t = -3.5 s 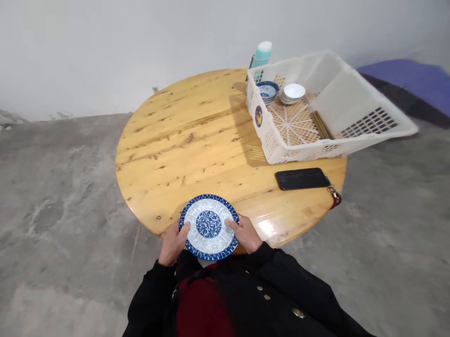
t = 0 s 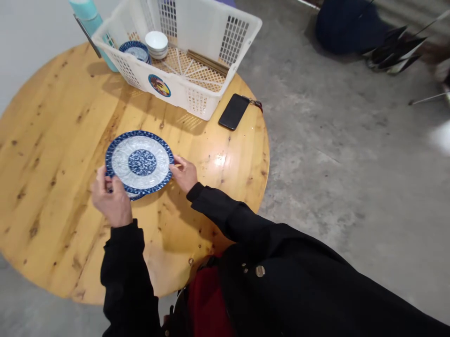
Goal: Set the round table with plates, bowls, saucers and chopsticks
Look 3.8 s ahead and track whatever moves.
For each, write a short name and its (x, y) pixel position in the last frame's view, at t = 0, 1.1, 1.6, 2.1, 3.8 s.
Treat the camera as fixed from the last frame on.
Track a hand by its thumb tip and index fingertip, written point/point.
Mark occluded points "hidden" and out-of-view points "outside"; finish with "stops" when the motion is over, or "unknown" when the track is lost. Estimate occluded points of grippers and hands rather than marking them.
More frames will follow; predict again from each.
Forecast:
blue and white patterned plate: (141, 163) (214, 183) (213, 183) hidden hidden
left hand: (116, 179)/(108, 167) (196, 196)/(194, 194) unknown
right hand: (171, 165)/(167, 158) (252, 183)/(248, 183) (234, 190)/(232, 189) (240, 193)/(237, 193) (288, 252)/(285, 248)

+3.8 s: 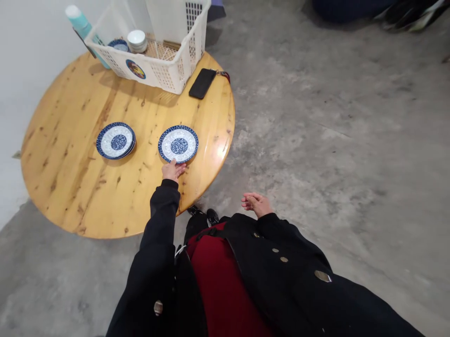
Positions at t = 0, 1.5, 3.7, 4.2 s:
blue and white patterned plate: (116, 140) (116, 140) (115, 141) (111, 191)
right hand: (245, 197)/(244, 196) (165, 237)/(165, 236) (131, 149)/(134, 145) (123, 204)/(126, 205)

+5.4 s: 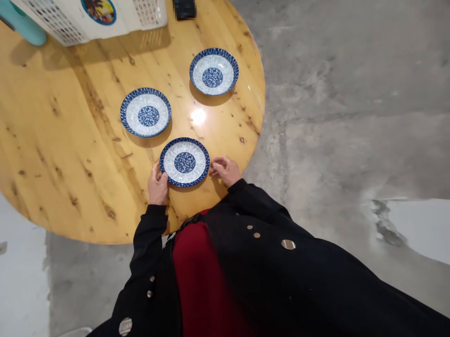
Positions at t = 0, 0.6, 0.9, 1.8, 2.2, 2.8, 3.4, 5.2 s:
blue and white patterned plate: (146, 113) (146, 113) (146, 113) (146, 113) (146, 113) (146, 113) (146, 113) (107, 123)
left hand: (168, 172)/(161, 163) (171, 175)/(172, 177) (170, 176)/(169, 181) (170, 177)/(169, 181) unknown
right hand: (212, 163)/(215, 162) (244, 183)/(244, 182) (216, 172)/(216, 170) (204, 170)/(204, 168) (211, 167)/(209, 165) (253, 164)/(251, 162) (185, 220)/(187, 217) (136, 127)/(134, 127)

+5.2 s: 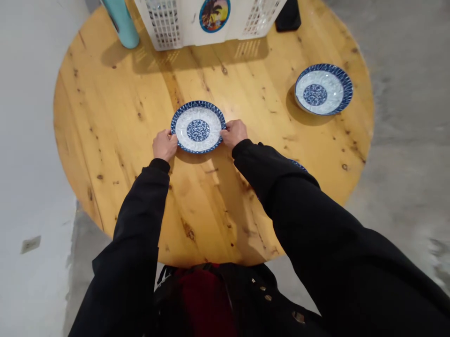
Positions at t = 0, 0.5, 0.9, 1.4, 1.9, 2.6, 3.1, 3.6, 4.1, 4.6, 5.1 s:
blue and white patterned plate: (198, 127) (196, 123) (194, 142) (175, 207) (174, 203) (176, 203) (176, 203) (176, 204) (176, 206) (174, 204) (172, 207)

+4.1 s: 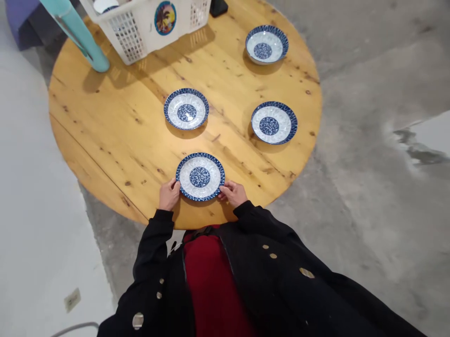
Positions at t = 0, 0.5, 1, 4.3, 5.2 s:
blue and white patterned plate: (186, 110) (186, 110) (186, 110) (108, 134) (107, 133)
left hand: (179, 183)/(180, 188) (178, 180)/(180, 184) (169, 182)/(170, 182) (97, 147)/(99, 153) (96, 144)/(96, 148)
right hand: (216, 186)/(220, 189) (215, 186)/(220, 189) (211, 134)/(214, 136) (135, 174)/(138, 172) (145, 195)/(144, 193)

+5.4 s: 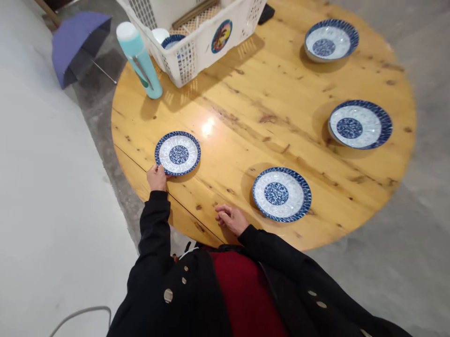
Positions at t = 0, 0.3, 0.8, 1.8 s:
left hand: (163, 166)/(163, 170) (163, 166)/(162, 171) (162, 165)/(162, 171) (171, 215)/(173, 209)
right hand: (219, 214)/(216, 212) (218, 214)/(216, 212) (218, 214)/(218, 213) (283, 252)/(277, 243)

